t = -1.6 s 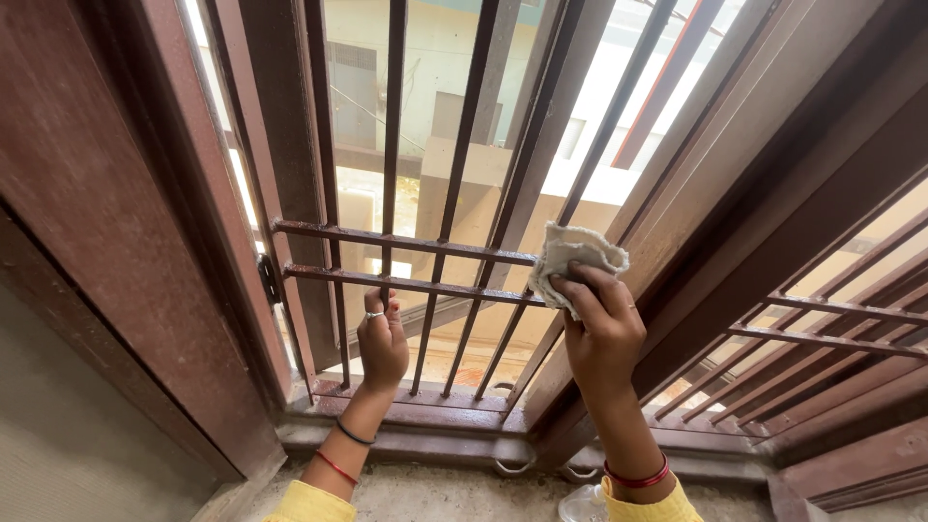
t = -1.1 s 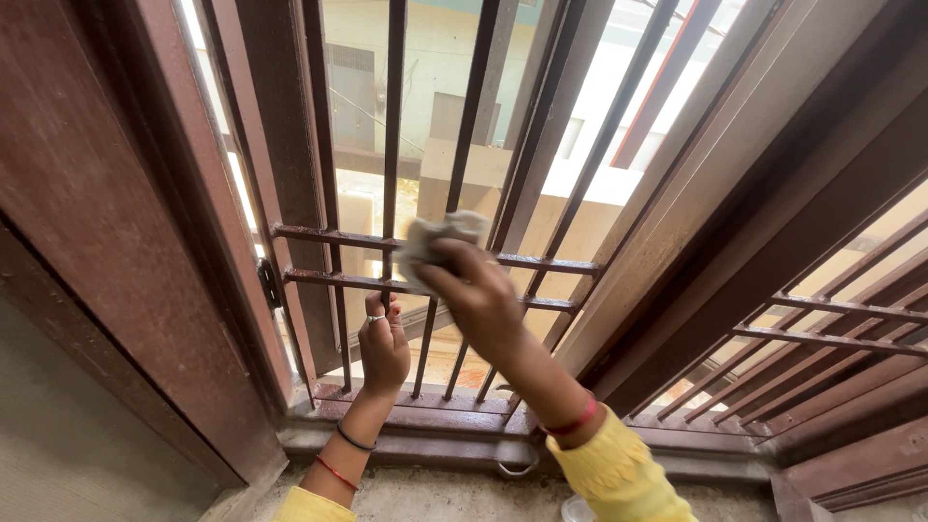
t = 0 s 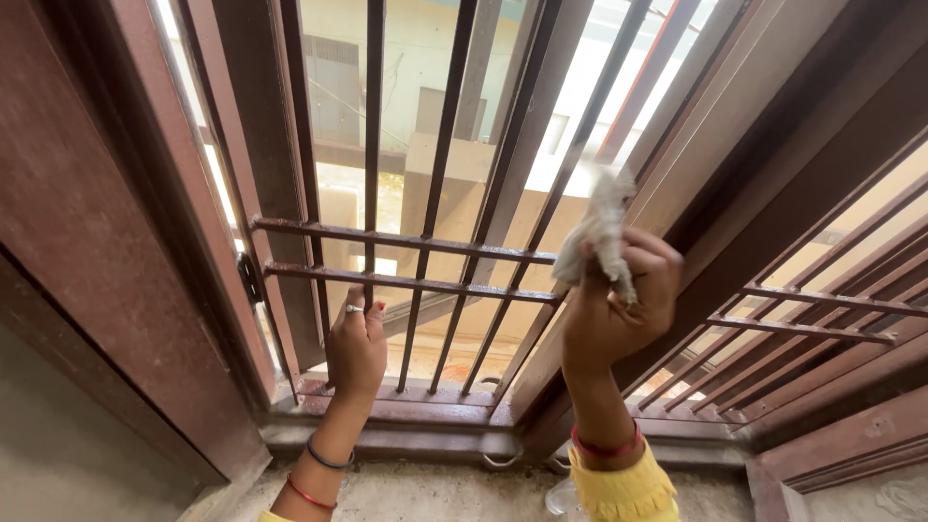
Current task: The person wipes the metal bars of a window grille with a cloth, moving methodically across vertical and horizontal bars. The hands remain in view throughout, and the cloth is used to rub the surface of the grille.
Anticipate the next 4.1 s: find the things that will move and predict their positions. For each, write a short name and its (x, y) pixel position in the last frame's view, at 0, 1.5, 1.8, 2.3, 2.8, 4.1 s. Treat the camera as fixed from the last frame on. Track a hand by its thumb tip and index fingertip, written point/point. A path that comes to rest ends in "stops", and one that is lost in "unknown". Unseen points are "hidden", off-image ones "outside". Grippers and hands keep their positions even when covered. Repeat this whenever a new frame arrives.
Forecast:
off-white cleaning cloth: (600, 229) outside (534, 24) (492, 186) (579, 210) (557, 196)
left hand: (379, 300)/(369, 284) outside (507, 59)/(504, 38) (475, 216)/(470, 191) (432, 235)/(431, 227) (543, 215)/(539, 187)
right hand: (588, 243)/(598, 248) outside (518, 65)/(534, 57) (484, 214)/(487, 213) (557, 239)/(575, 237) (551, 237)/(575, 187)

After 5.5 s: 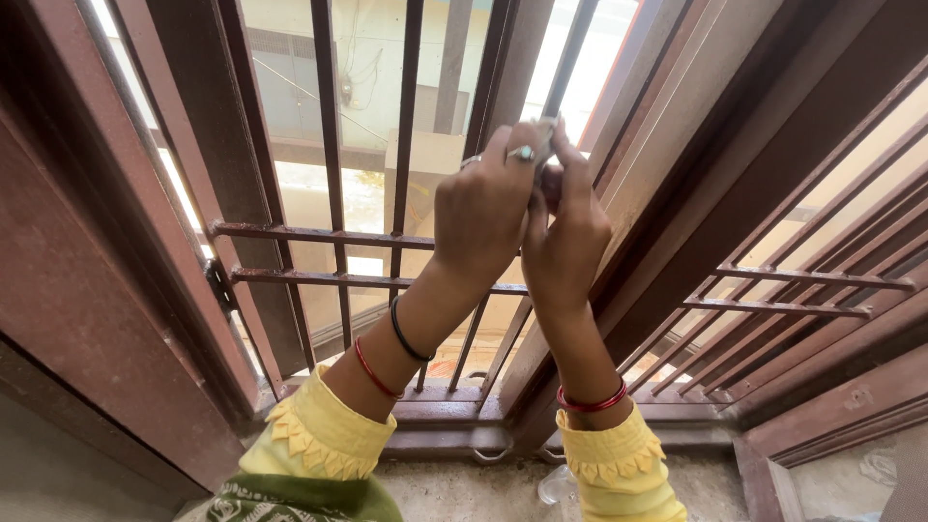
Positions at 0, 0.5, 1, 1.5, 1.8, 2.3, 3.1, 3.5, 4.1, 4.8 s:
off-white cleaning cloth: (545, 157) (528, 202) (432, 195) (394, 56) (403, 20) (404, 129) (338, 236) (352, 165) (360, 104) (374, 10)
left hand: (537, 159)/(527, 136) (511, 215)/(509, 209) (401, 222)/(389, 212) (377, 74)/(364, 39) (386, 6)/outside (390, 163)/(377, 142) (344, 230)/(340, 248) (353, 186)/(356, 153) (363, 127)/(327, 87) outside/(361, 31)
right hand: (534, 175)/(560, 130) (523, 223)/(538, 193) (432, 236)/(445, 209) (402, 104)/(419, 39) (406, 40)/outside (398, 169)/(399, 152) (431, 248)/(426, 238) (485, 218)/(474, 217) (472, 227)/(463, 231) (470, 235)/(459, 240)

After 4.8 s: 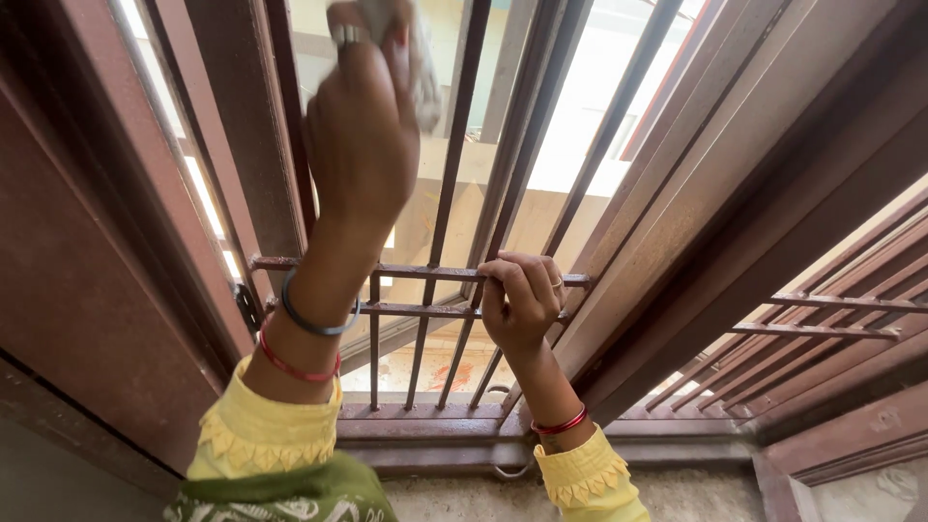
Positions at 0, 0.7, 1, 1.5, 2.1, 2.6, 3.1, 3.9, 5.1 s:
off-white cleaning cloth: (406, 51) (381, 211) (285, 245) (321, 187) (339, 20) (315, 73) (329, 210) (466, 300) outside
left hand: (395, 41)/(392, 70) (371, 223)/(362, 209) (306, 257)/(290, 241) (323, 196)/(285, 162) (288, 0)/outside (304, 82)/(264, 45) (325, 210)/(305, 196) (441, 305)/(453, 279) (472, 6)/outside
right hand: (497, 262)/(487, 268) (493, 263)/(485, 271) (495, 262)/(485, 269) (492, 264)/(481, 274) (492, 271)/(483, 277) (493, 270)/(486, 276) (495, 269)/(486, 276) (462, 303)/(473, 265) (491, 33)/outside

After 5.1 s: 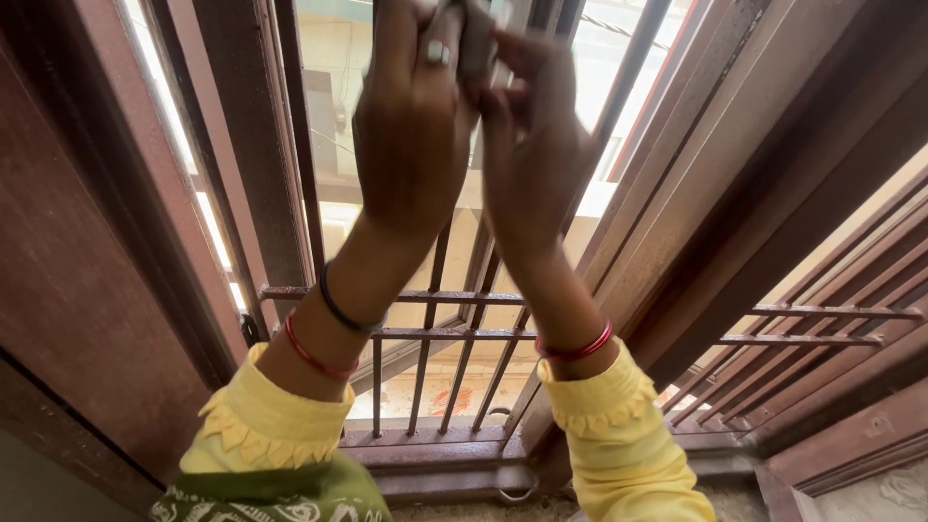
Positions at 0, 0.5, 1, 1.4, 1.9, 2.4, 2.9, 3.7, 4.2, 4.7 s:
off-white cleaning cloth: (474, 41) (450, 186) (432, 251) (495, 261) (520, 162) (538, 111) (497, 231) (569, 313) (528, 255) (583, 118)
left hand: (471, 56)/(451, 7) (441, 193)/(423, 194) (424, 270)/(420, 253) (476, 283)/(471, 259) (520, 181)/(498, 159) (521, 150)/(509, 152) (483, 256)/(478, 247) (485, 349)/(472, 343) (432, 325)/(426, 309) (437, 327)/(431, 309)
right hand: (489, 79)/(506, 46) (457, 199)/(455, 211) (439, 286)/(441, 271) (505, 278)/(515, 260) (522, 180)/(524, 184) (541, 130)/(547, 147) (500, 243)/(507, 251) (598, 324)/(616, 312) (541, 249)/(558, 244) (610, 89)/(625, 97)

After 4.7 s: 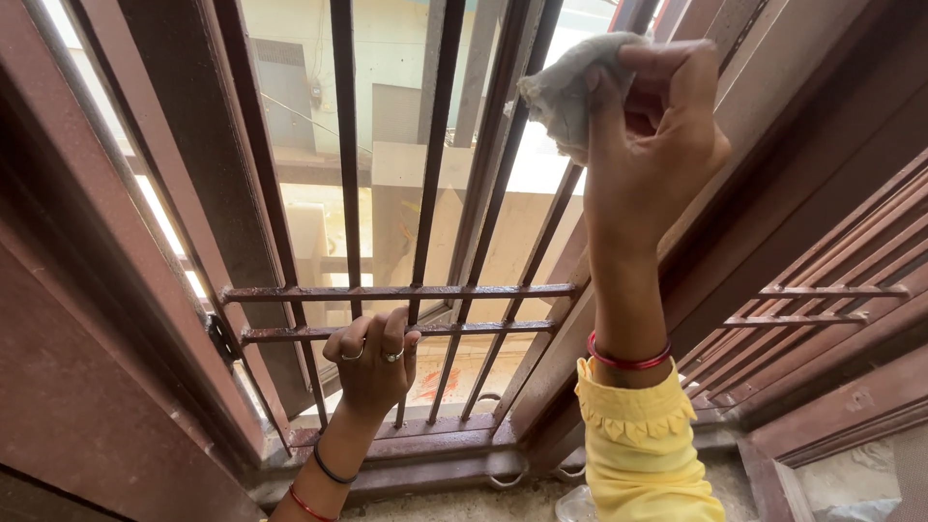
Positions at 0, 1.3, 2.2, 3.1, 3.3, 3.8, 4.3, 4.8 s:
off-white cleaning cloth: (573, 90) (527, 298) (231, 316) (560, 307) (541, 308) (497, 210) (541, 75) (487, 246)
left hand: (415, 327)/(408, 308) (427, 355)/(403, 320) (414, 353)/(396, 321) (411, 354)/(401, 332) (412, 354)/(400, 327) (414, 359)/(401, 329) (421, 357)/(402, 329) (411, 356)/(401, 331)
right hand: (605, 55)/(622, 63) (541, 307)/(547, 293) (250, 316)/(229, 287) (563, 316)/(568, 296) (549, 307)/(563, 290) (467, 219)/(502, 193) (494, 79)/(524, 79) (452, 251)/(484, 265)

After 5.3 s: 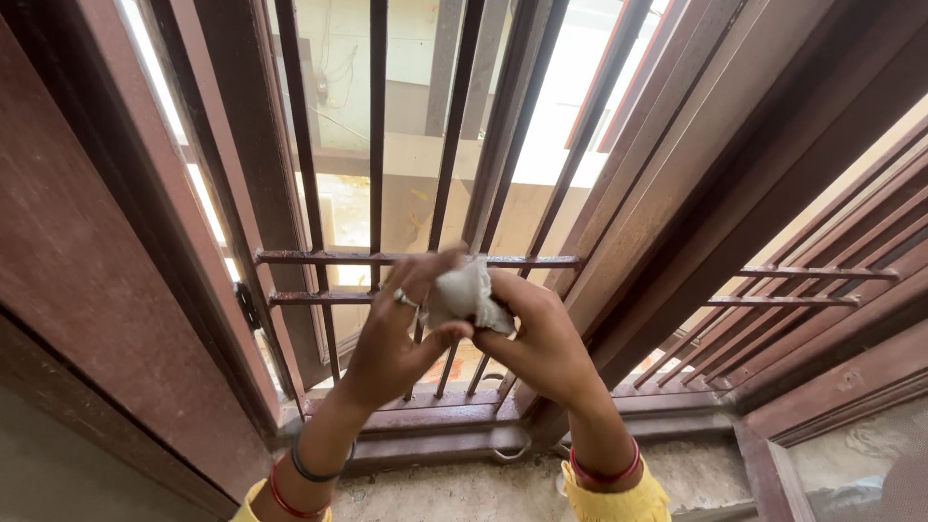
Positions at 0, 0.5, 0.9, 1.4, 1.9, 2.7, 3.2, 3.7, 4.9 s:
off-white cleaning cloth: (467, 296) (446, 207) (464, 127) (451, 188) (446, 196) (440, 240) (384, 198) (394, 45) (277, 236)
left hand: (471, 330)/(466, 265) (427, 219)/(416, 206) (466, 138)/(453, 96) (458, 183)/(439, 180) (443, 194)/(427, 181) (426, 235)/(429, 230) (356, 202)/(349, 169) (405, 87)/(361, 35) (276, 243)/(263, 229)
right hand: (471, 328)/(469, 298) (462, 222)/(480, 202) (475, 138)/(480, 116) (459, 177)/(453, 171) (460, 187)/(452, 180) (445, 225)/(439, 224) (513, 232)/(506, 229) (511, 239)/(503, 239) (506, 241)/(501, 245)

